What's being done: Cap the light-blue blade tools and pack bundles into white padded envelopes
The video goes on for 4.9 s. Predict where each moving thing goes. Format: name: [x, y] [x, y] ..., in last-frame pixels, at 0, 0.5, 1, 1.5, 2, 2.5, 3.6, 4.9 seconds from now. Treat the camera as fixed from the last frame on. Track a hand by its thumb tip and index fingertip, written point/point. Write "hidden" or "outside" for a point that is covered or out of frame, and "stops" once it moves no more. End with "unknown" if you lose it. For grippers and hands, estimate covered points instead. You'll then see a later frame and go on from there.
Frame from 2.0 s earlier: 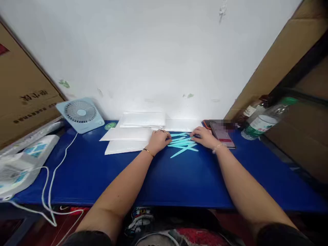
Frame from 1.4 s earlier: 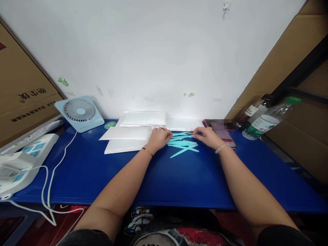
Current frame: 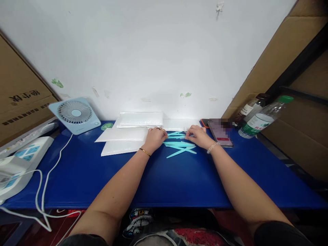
left hand: [167, 136]/[166, 137] [171, 141]/[170, 141] [172, 145]/[171, 141] [170, 140]/[169, 140] [173, 145]/[171, 144] [170, 137]/[168, 137] [173, 137]/[169, 134] [176, 149]/[173, 149]
right hand: [186, 138]/[188, 139] [189, 143]/[191, 144] [188, 145]/[191, 145] [188, 141]/[190, 142] [188, 149]/[191, 148] [192, 138]/[193, 139] [191, 137]/[192, 138] [190, 152]/[192, 151]

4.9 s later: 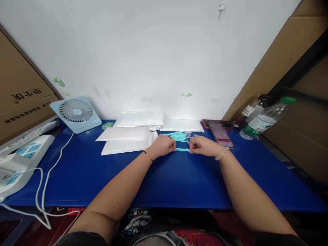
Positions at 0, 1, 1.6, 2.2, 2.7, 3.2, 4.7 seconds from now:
left hand: [177, 149]/[173, 149] [169, 144]/[169, 144] [169, 144]/[170, 145] [173, 149]/[173, 148] [169, 143]/[167, 146] [167, 144]/[167, 148] [169, 146]/[169, 149]
right hand: [190, 152]/[192, 152] [192, 141]/[193, 142] [192, 140]/[192, 141] [194, 141]/[194, 143] [192, 144]/[193, 144] [192, 145]/[190, 143] [189, 150]/[189, 150]

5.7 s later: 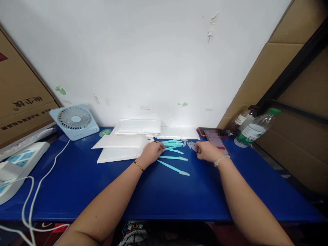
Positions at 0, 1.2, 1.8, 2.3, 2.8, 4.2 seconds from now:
bundle of light-blue blade tools: [174, 151] [175, 153] [174, 155] [174, 155] [175, 156] [173, 158]
right hand: [201, 155]/[196, 152] [195, 144]/[197, 147] [191, 142]/[190, 138] [188, 140]/[190, 142] [184, 145]/[187, 147] [189, 139]/[192, 142]

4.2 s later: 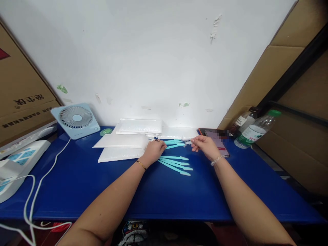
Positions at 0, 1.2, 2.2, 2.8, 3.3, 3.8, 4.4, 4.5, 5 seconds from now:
left hand: [165, 146]/[165, 149] [167, 148]/[169, 143] [166, 146]/[166, 147] [171, 151]/[170, 151] [164, 145]/[163, 147] [163, 139]/[164, 143] [165, 140]/[163, 144] [165, 140]/[163, 144] [170, 146]/[167, 148]
right hand: [191, 140]/[193, 142] [189, 147]/[185, 147] [188, 148]/[188, 148] [192, 146]/[191, 147] [196, 145]/[196, 145] [195, 140]/[195, 140] [192, 141]/[190, 142] [191, 141]/[190, 142] [190, 144]/[189, 145]

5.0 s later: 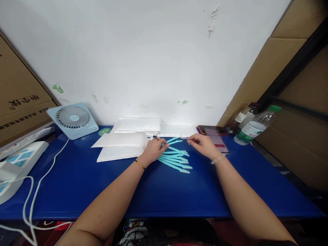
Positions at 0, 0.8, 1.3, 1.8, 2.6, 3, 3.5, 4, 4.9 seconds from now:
bundle of light-blue blade tools: [174, 157] [174, 157] [174, 158] [174, 158] [174, 157] [174, 157] [174, 156] [175, 160] [174, 149]
left hand: [168, 145]/[166, 146] [163, 147]/[163, 148] [163, 147]/[163, 148] [163, 147]/[163, 148] [163, 145]/[163, 145] [163, 145]/[163, 146] [163, 145]/[163, 146] [172, 164]/[172, 157] [182, 156]/[177, 160]
right hand: [189, 142]/[188, 143] [189, 145]/[187, 146] [187, 148]/[186, 149] [188, 149]/[188, 149] [186, 141]/[185, 142] [186, 145]/[186, 146] [180, 145]/[180, 146] [181, 166]/[177, 160] [169, 147]/[166, 134]

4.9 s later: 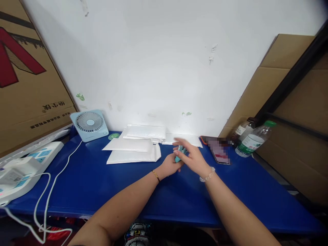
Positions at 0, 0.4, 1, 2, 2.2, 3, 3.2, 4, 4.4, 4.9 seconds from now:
bundle of light-blue blade tools: [179, 154] [187, 159] [197, 149] [199, 148] [198, 148] [198, 122] [197, 122] hidden hidden hidden
white padded envelope: [129, 145] [129, 145] [130, 138] [163, 171] [166, 168] [185, 153] [185, 153] [182, 160] [184, 149] [182, 138]
left hand: [186, 162]/[181, 166] [192, 177]/[186, 174] [139, 135]/[141, 132] [176, 171]/[179, 147] [179, 167]/[181, 142] [177, 171]/[182, 160] [178, 173]/[184, 162] [176, 164]/[181, 163] [173, 147]/[182, 155] [163, 166]/[167, 148]
right hand: [176, 151]/[173, 140] [182, 153]/[181, 161] [189, 143]/[187, 144] [197, 140]/[197, 146] [196, 140]/[195, 146] [187, 123]/[190, 125] [185, 130]/[186, 128] [219, 133]/[202, 126] [205, 143]/[201, 141] [194, 136]/[194, 137]

